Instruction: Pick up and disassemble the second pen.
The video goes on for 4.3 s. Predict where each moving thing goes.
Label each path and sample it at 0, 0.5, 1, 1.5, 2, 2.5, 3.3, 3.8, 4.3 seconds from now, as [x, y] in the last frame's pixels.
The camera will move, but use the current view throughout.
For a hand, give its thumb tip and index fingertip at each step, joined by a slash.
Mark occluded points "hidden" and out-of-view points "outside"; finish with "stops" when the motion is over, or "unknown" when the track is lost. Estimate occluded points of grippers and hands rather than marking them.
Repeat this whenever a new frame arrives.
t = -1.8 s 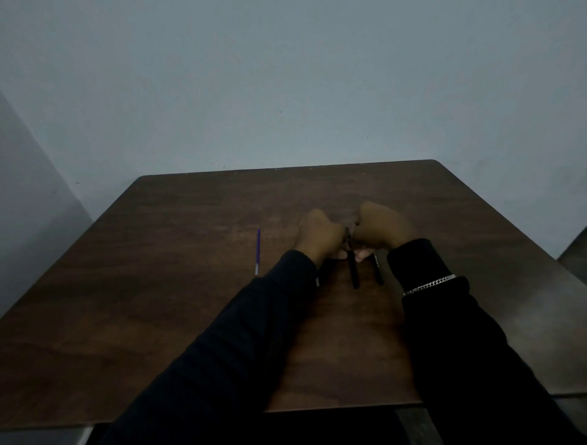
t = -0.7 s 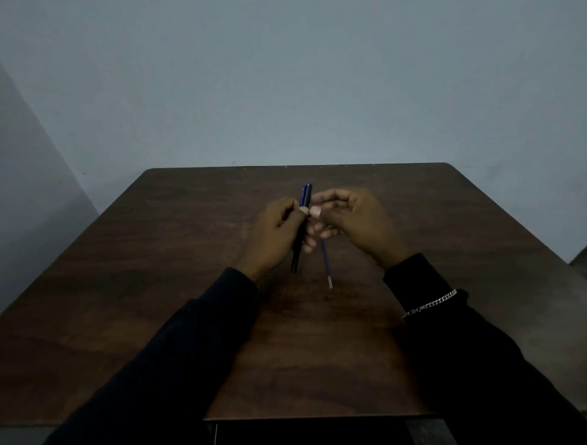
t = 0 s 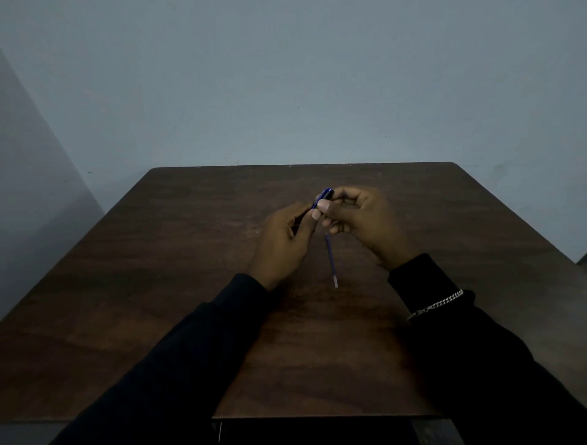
black pen barrel: [301, 224] [298, 229] [288, 226] [288, 227] [295, 231] stops
black and blue pen cap: [324, 198] [351, 182] [345, 241] [349, 246] stops
blue-tipped pen grip section: hidden [317, 206] [303, 201] [303, 202] [311, 207] [324, 218] stops
left hand: [316, 207]/[327, 218] [317, 208]/[323, 224] [312, 202]/[306, 222] [312, 205]/[304, 222] [302, 212]/[319, 224] [321, 225]/[316, 236] [314, 222]/[312, 237] stops
right hand: [322, 206]/[320, 208] [348, 182]/[346, 186] [340, 239]/[347, 238] [344, 239]/[351, 240] [337, 189]/[341, 212] [323, 198]/[338, 225] [326, 219]/[319, 203] [318, 216]/[319, 212] [320, 211]/[320, 212]

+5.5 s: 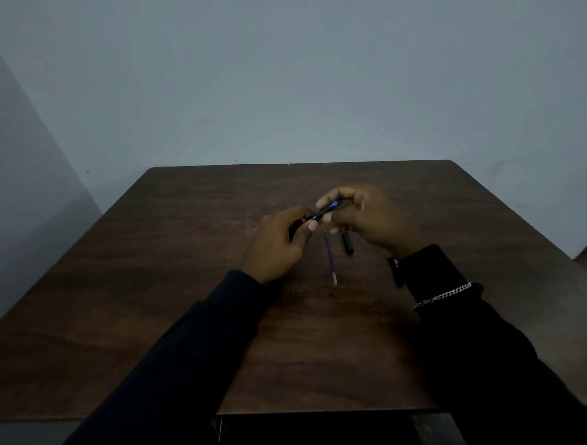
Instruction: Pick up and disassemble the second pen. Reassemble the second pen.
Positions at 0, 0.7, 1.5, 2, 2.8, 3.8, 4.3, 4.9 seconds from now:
black pen barrel: [293, 231] [294, 230] [289, 227] [290, 228] [290, 228] [292, 229] [258, 211] [255, 209]
blue-tipped pen grip section: [327, 208] [331, 198] [360, 218] [358, 235] [353, 243] stops
blue ink refill: hidden hidden [314, 207] [315, 209] [315, 209] [319, 205] [325, 216] [286, 251]
left hand: [313, 220]/[318, 223] [312, 215]/[317, 219] [307, 213]/[306, 226] [307, 213]/[307, 227] [308, 214]/[307, 226] [310, 215]/[311, 226] [255, 196]/[273, 205] [250, 195]/[265, 204]
right hand: [324, 216]/[317, 208] [329, 200]/[327, 195] [356, 222]/[363, 224] [355, 236]/[362, 233] [364, 232]/[366, 231] [318, 207]/[319, 209] [332, 198]/[329, 201] [289, 238]/[293, 236]

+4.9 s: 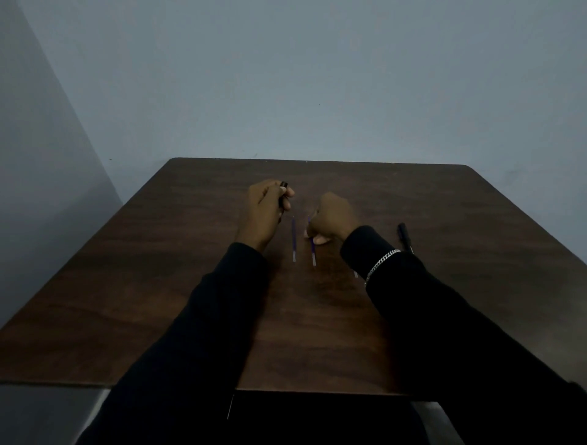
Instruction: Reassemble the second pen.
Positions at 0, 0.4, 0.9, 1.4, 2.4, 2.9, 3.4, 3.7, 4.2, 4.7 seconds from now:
black pen barrel: [281, 202] [282, 202] [284, 204] [300, 212] [301, 217] [308, 220] stops
blue ink refill: [351, 253] [351, 253] [351, 253] [352, 254] [363, 175] [342, 192] [332, 205] stops
left hand: [276, 188]/[291, 197] [276, 189]/[291, 198] [279, 189]/[294, 201] [303, 199]/[315, 208] [311, 206]/[325, 213] [322, 206]/[334, 214] [325, 209]/[331, 221] [325, 210]/[329, 221] [323, 208]/[335, 216] [324, 209]/[334, 217]
right hand: [309, 232]/[314, 230] [308, 227]/[310, 220] [320, 216]/[323, 217] [348, 233]/[347, 230] [367, 171]/[363, 168] [346, 189]/[343, 186] [344, 194]/[340, 196] [343, 196]/[339, 197] [379, 220]/[374, 223] [381, 228]/[380, 234]

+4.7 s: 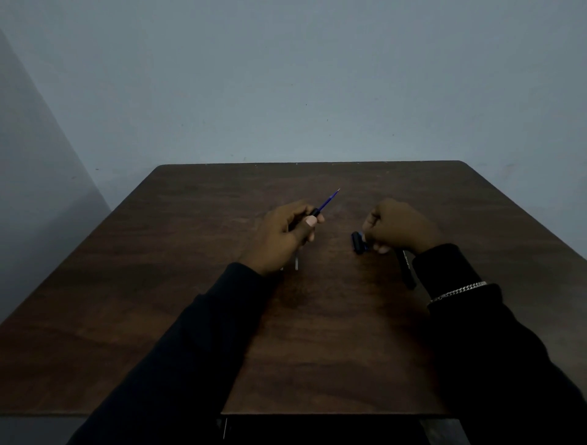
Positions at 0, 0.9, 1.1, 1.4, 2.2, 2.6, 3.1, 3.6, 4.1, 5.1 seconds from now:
blue-tipped pen grip section: [365, 242] [369, 225] [370, 221] [364, 178] [341, 193] [333, 204] [333, 208] [330, 213] [332, 221] [337, 213]
left hand: [309, 214]/[320, 222] [312, 215]/[323, 223] [311, 216]/[322, 224] [311, 216]/[322, 224] [314, 218]/[324, 226] [314, 219]/[322, 229] [314, 222]/[320, 234] stops
right hand: [372, 230]/[372, 237] [374, 236]/[382, 235] [366, 216]/[371, 227] [365, 176]/[361, 176] [341, 194]/[338, 190] [335, 204]/[332, 197] [334, 209]/[331, 204] [330, 199]/[340, 216] [325, 207]/[345, 230] [332, 220]/[329, 213]

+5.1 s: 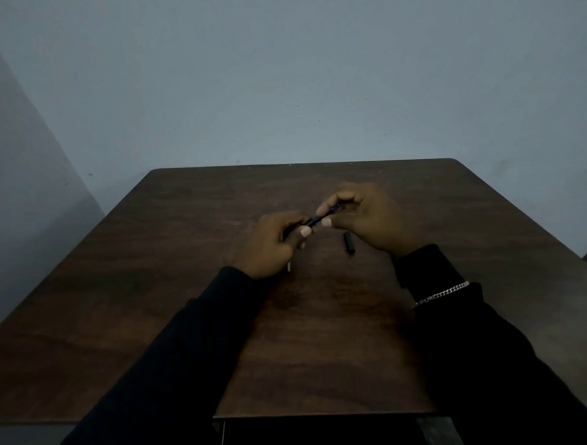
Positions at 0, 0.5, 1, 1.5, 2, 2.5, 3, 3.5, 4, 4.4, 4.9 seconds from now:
black pen barrel: [289, 233] [289, 233] [290, 233] [290, 232] [286, 227] [288, 229] [288, 230] [291, 232] [316, 237] [362, 261] [375, 268]
black and blue pen cap: [349, 243] [349, 243] [349, 243] [349, 243] [348, 241] [349, 192] [343, 187] [321, 204] [338, 202] [360, 223] [370, 235]
blue-tipped pen grip section: [326, 214] [325, 214] [326, 213] [324, 214] [317, 203] [319, 205] [318, 206] hidden hidden hidden hidden
left hand: [305, 225]/[311, 232] [305, 227]/[313, 233] [305, 227]/[310, 236] [305, 226]/[310, 236] [304, 218]/[307, 227] [303, 221]/[307, 230] [303, 221]/[307, 231] [305, 223]/[303, 235] [324, 223]/[330, 227] [362, 244]/[359, 249] [374, 254]/[372, 257]
right hand: [323, 220]/[319, 213] [320, 228]/[315, 211] [318, 217]/[319, 214] [317, 206]/[324, 217] [341, 248]/[351, 237] [346, 189]/[345, 180] [344, 182]/[348, 177] [325, 196]/[330, 195] [339, 193]/[340, 189] [356, 222]/[364, 219] [371, 230]/[374, 224]

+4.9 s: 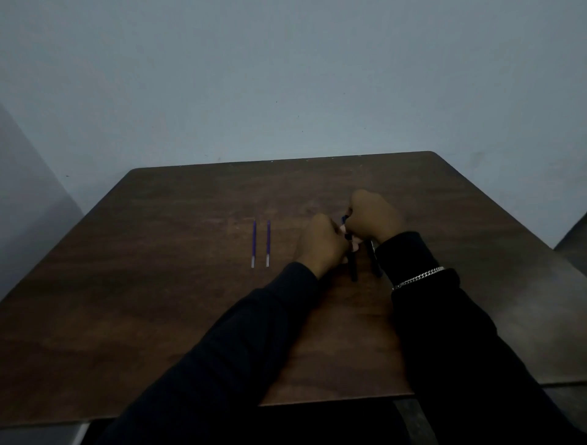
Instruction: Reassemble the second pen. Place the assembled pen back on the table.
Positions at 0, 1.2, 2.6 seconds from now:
blue ink refill: [254, 244] [254, 244] [268, 247]
left hand: [351, 246]/[349, 249] [338, 235]/[341, 242] [267, 225]/[258, 233]
right hand: [348, 223]/[352, 217] [353, 221]/[357, 220] [275, 226]/[285, 232]

